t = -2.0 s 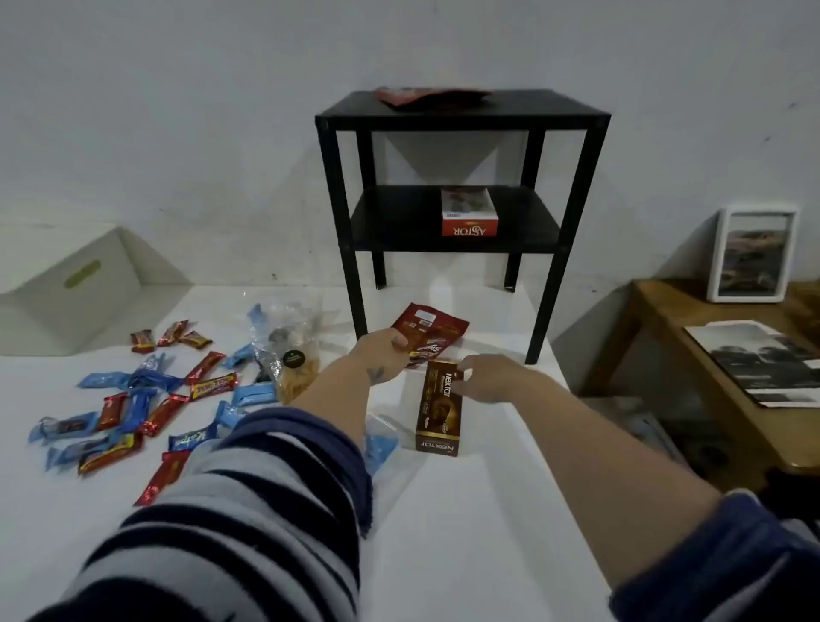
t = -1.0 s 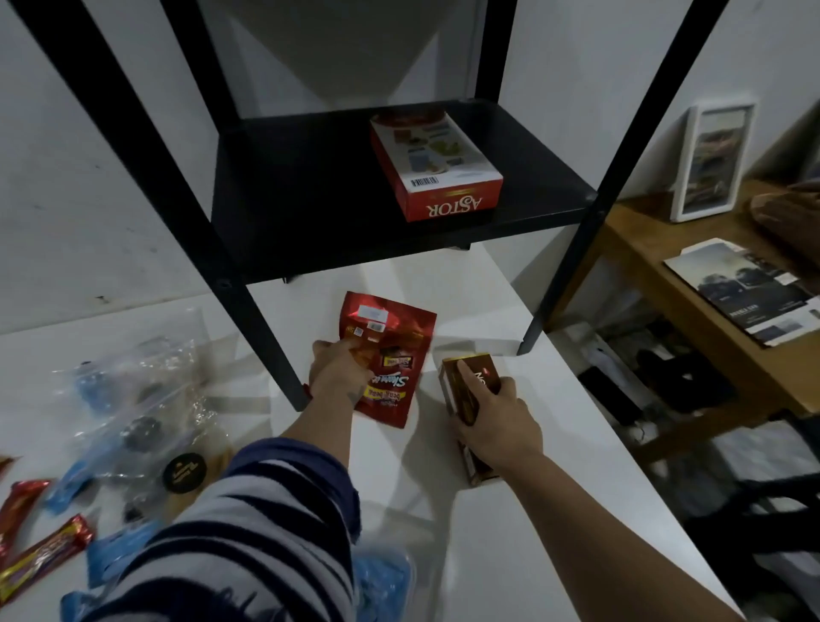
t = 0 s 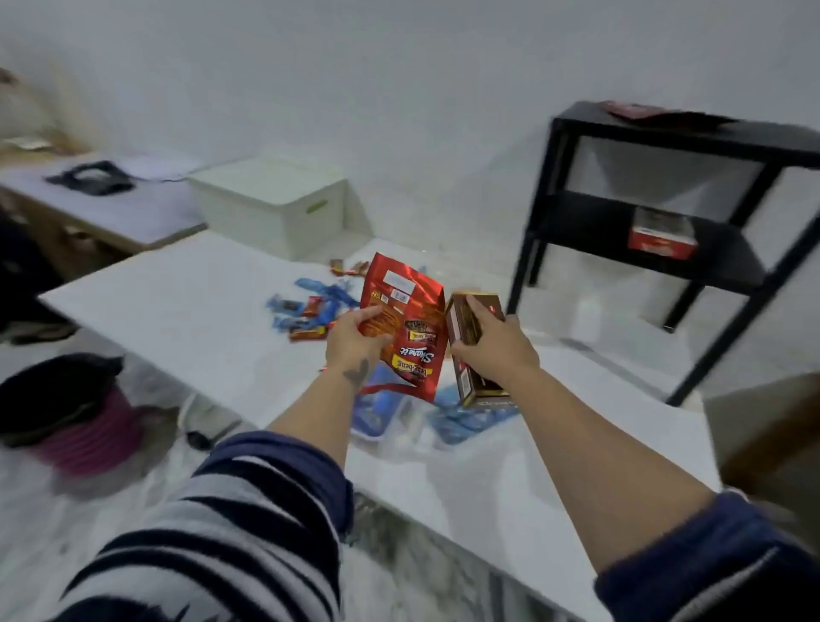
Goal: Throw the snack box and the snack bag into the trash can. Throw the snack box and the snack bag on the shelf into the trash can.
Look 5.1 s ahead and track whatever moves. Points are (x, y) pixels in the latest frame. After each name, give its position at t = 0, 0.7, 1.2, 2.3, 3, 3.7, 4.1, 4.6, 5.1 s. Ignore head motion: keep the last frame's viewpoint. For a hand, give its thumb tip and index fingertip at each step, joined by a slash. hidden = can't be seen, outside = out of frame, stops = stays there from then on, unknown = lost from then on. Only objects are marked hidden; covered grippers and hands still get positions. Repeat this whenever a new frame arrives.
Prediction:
small red snack bag: (402, 326) outside outside outside hidden hidden hidden hidden hidden
brown snack box: (480, 349) (70, 343) outside (5, 369) hidden hidden hidden hidden hidden
left hand: (393, 337)/(381, 310) outside outside outside (37, 237)/(56, 234) (235, 263)/(257, 261) (381, 263)/(404, 260) (601, 100)/(624, 98) (693, 110)/(707, 94)
right hand: (452, 338)/(469, 291) (31, 341)/(48, 300) outside (21, 359)/(41, 355) (60, 227)/(81, 229) (239, 269)/(266, 277) (388, 305)/(425, 304) (569, 261)/(598, 260) (621, 221)/(665, 211)

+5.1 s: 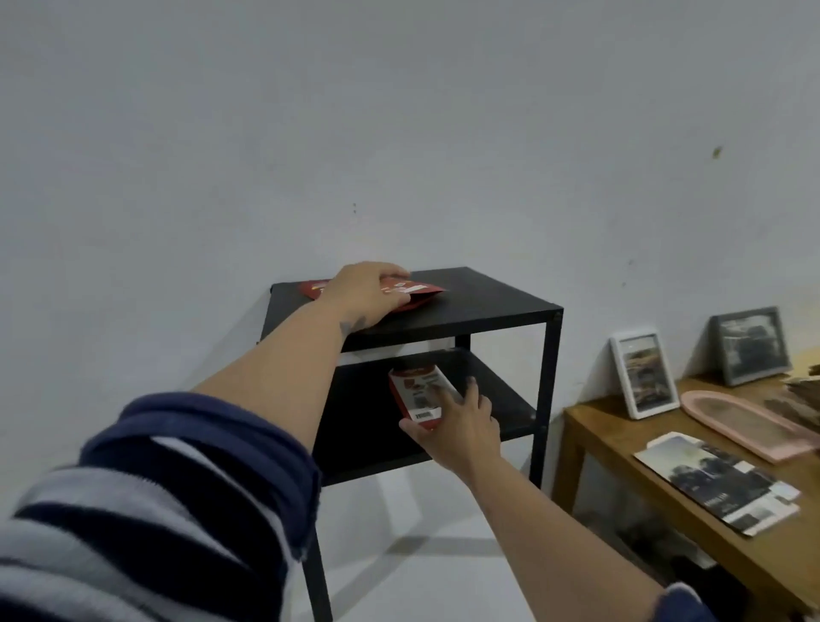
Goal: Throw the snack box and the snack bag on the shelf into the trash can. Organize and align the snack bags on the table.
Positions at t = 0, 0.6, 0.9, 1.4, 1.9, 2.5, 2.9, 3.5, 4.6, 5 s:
large red Share It snack bag: (382, 291) (376, 311) (359, 310) outside hidden hidden hidden hidden hidden hidden
red and white Astor box: (424, 395) (449, 420) (461, 472) outside hidden hidden hidden hidden hidden hidden
left hand: (408, 293)/(408, 272) (391, 346)/(445, 302) (295, 352)/(354, 245) unknown
right hand: (400, 421)/(429, 383) (430, 452)/(459, 422) (435, 538)/(471, 458) outside unknown

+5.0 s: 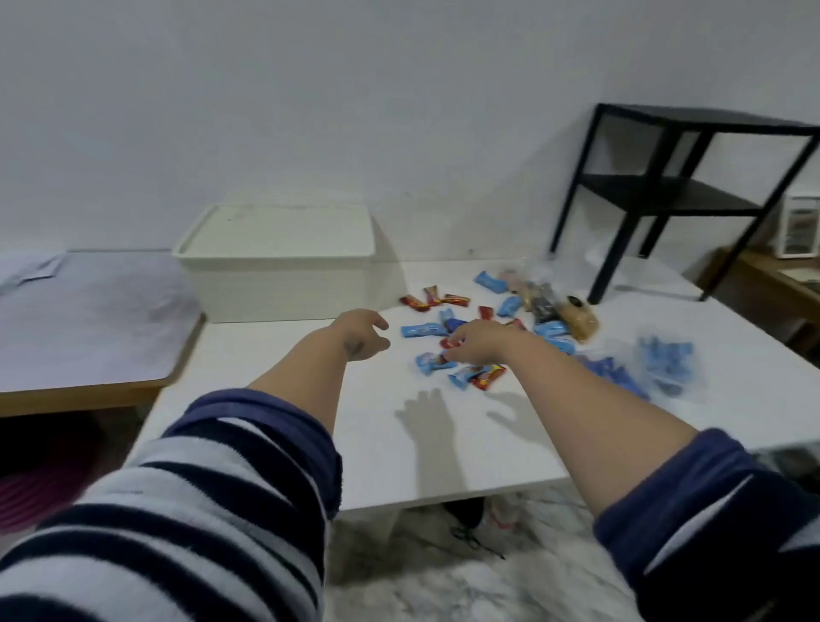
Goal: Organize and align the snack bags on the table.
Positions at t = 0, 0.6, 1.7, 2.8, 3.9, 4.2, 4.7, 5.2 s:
clear bag of orange snack sticks: (577, 314) (577, 314) (582, 305) (595, 315) (600, 312) (603, 311) (603, 311) (614, 303)
left hand: (386, 342)/(385, 328) (552, 334)/(550, 326) (597, 322)/(550, 287) (577, 337)/(565, 289) (582, 336)/(567, 288) (583, 337)/(571, 286) (582, 336)/(569, 287) (600, 291)/(580, 287)
right hand: (446, 351)/(455, 345) (595, 334)/(593, 327) (579, 270)/(574, 270) (594, 276)/(592, 280) (575, 276)/(576, 278) (571, 276)/(576, 276) (600, 280)/(598, 283) (618, 276)/(607, 277)

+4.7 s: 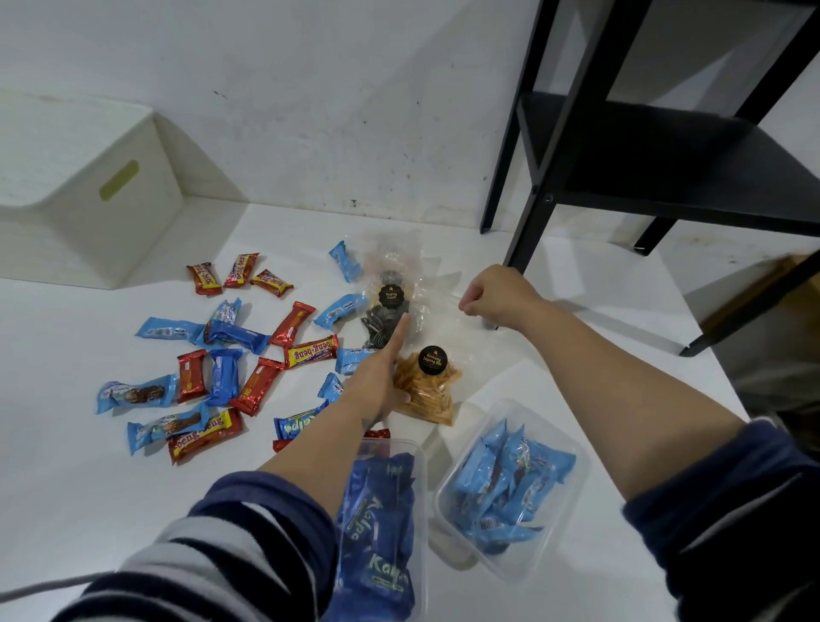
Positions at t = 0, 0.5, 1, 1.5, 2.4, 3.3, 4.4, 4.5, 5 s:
clear bag of orange snack sticks: (432, 369) (440, 367) (442, 380) (438, 368) (268, 215) (208, 176) (222, 182) stops
clear bag of dark cookies: (388, 313) (388, 313) (388, 313) (388, 313) (388, 313) hidden (399, 321) (390, 331) (380, 349)
left hand: (401, 395)/(403, 310) (439, 333)/(416, 316) (447, 311)/(448, 321) (408, 389)/(413, 345) (222, 290)/(203, 259) (226, 311)/(201, 258) (384, 353)/(365, 277) (367, 359)/(362, 282) (349, 373)/(359, 300)
right hand: (464, 306)/(462, 310) (486, 309)/(468, 308) (469, 308)/(466, 320) (452, 372)/(462, 315) (281, 230)/(284, 177) (237, 215)/(233, 178) (444, 271)/(436, 271) (447, 284)/(436, 285) (419, 297)/(420, 298)

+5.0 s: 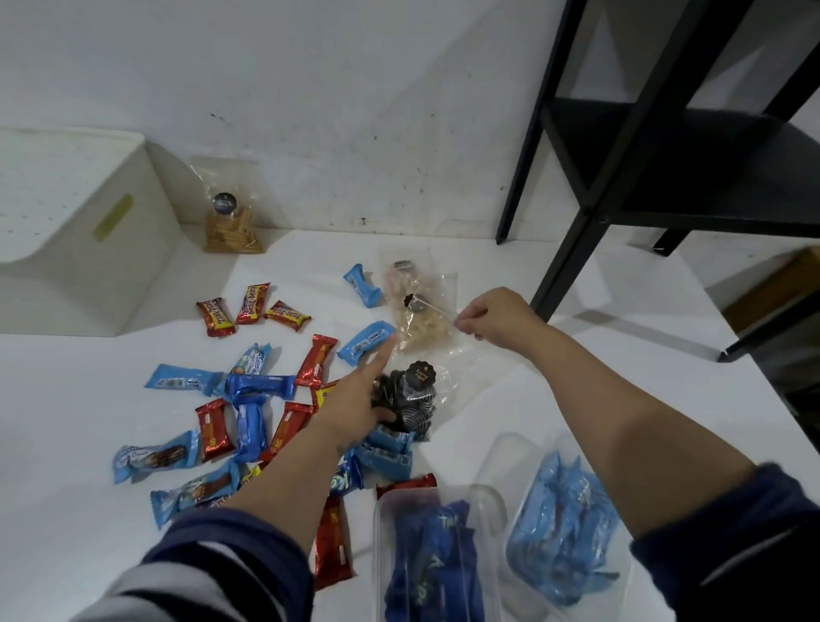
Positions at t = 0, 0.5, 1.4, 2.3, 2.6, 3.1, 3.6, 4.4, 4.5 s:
clear bag of dark cookies: (416, 383) (416, 384) (414, 381) (411, 379) (413, 380) (414, 374) (403, 339) (283, 224) (284, 224)
left hand: (387, 413)/(391, 333) (389, 415)/(392, 333) (385, 413)/(387, 328) (414, 316)/(406, 325) (420, 318)/(421, 332) (406, 380)/(403, 345) (319, 330)/(312, 313) (277, 338)/(258, 297) (276, 337)/(258, 296)
right hand: (456, 326)/(456, 326) (443, 318)/(444, 316) (427, 318)/(442, 319) (458, 332)/(433, 329) (438, 321)/(436, 329) (440, 342)/(447, 300) (420, 352)/(415, 299) (299, 233)/(297, 199) (299, 234)/(296, 197)

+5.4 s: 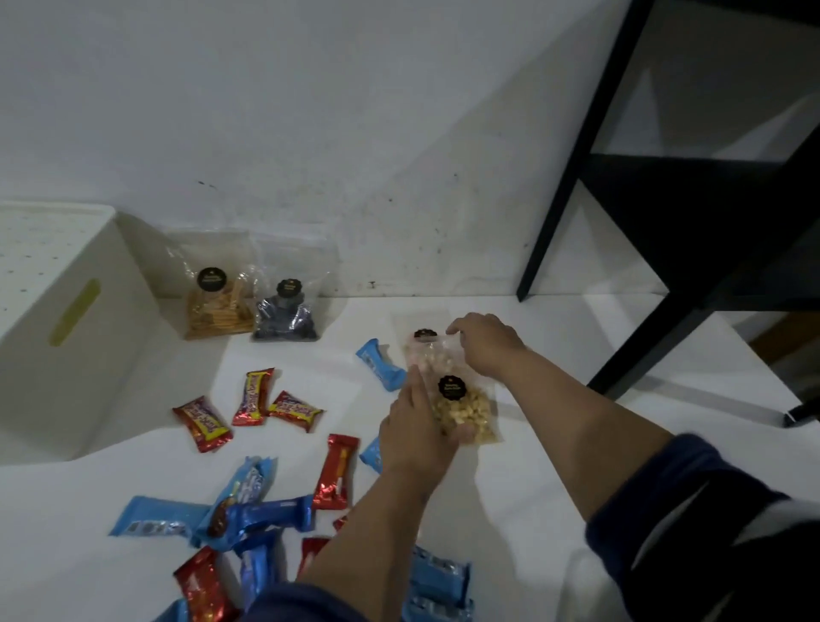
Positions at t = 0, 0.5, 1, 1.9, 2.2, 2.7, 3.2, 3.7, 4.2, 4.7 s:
clear bag of yellow puffed snacks: (457, 396) (470, 434) (479, 497) (479, 492) (484, 490) (490, 489) (489, 486) (482, 477) (492, 491) (492, 492)
left hand: (468, 421)/(411, 360) (440, 467)/(433, 412) (447, 540)/(446, 464) (453, 529)/(452, 454) (451, 517)/(446, 464) (452, 504)/(461, 445) (449, 502)/(461, 443) (432, 499)/(451, 437) (494, 416)/(481, 423) (502, 422)/(507, 433)
right hand: (477, 341)/(447, 327) (505, 377)/(500, 375) (549, 444)/(531, 447) (507, 423)/(507, 426) (505, 417)/(502, 418) (494, 409)/(493, 410) (493, 414)/(498, 405) (536, 429)/(526, 420) (549, 433)/(521, 427) (521, 411)/(516, 428)

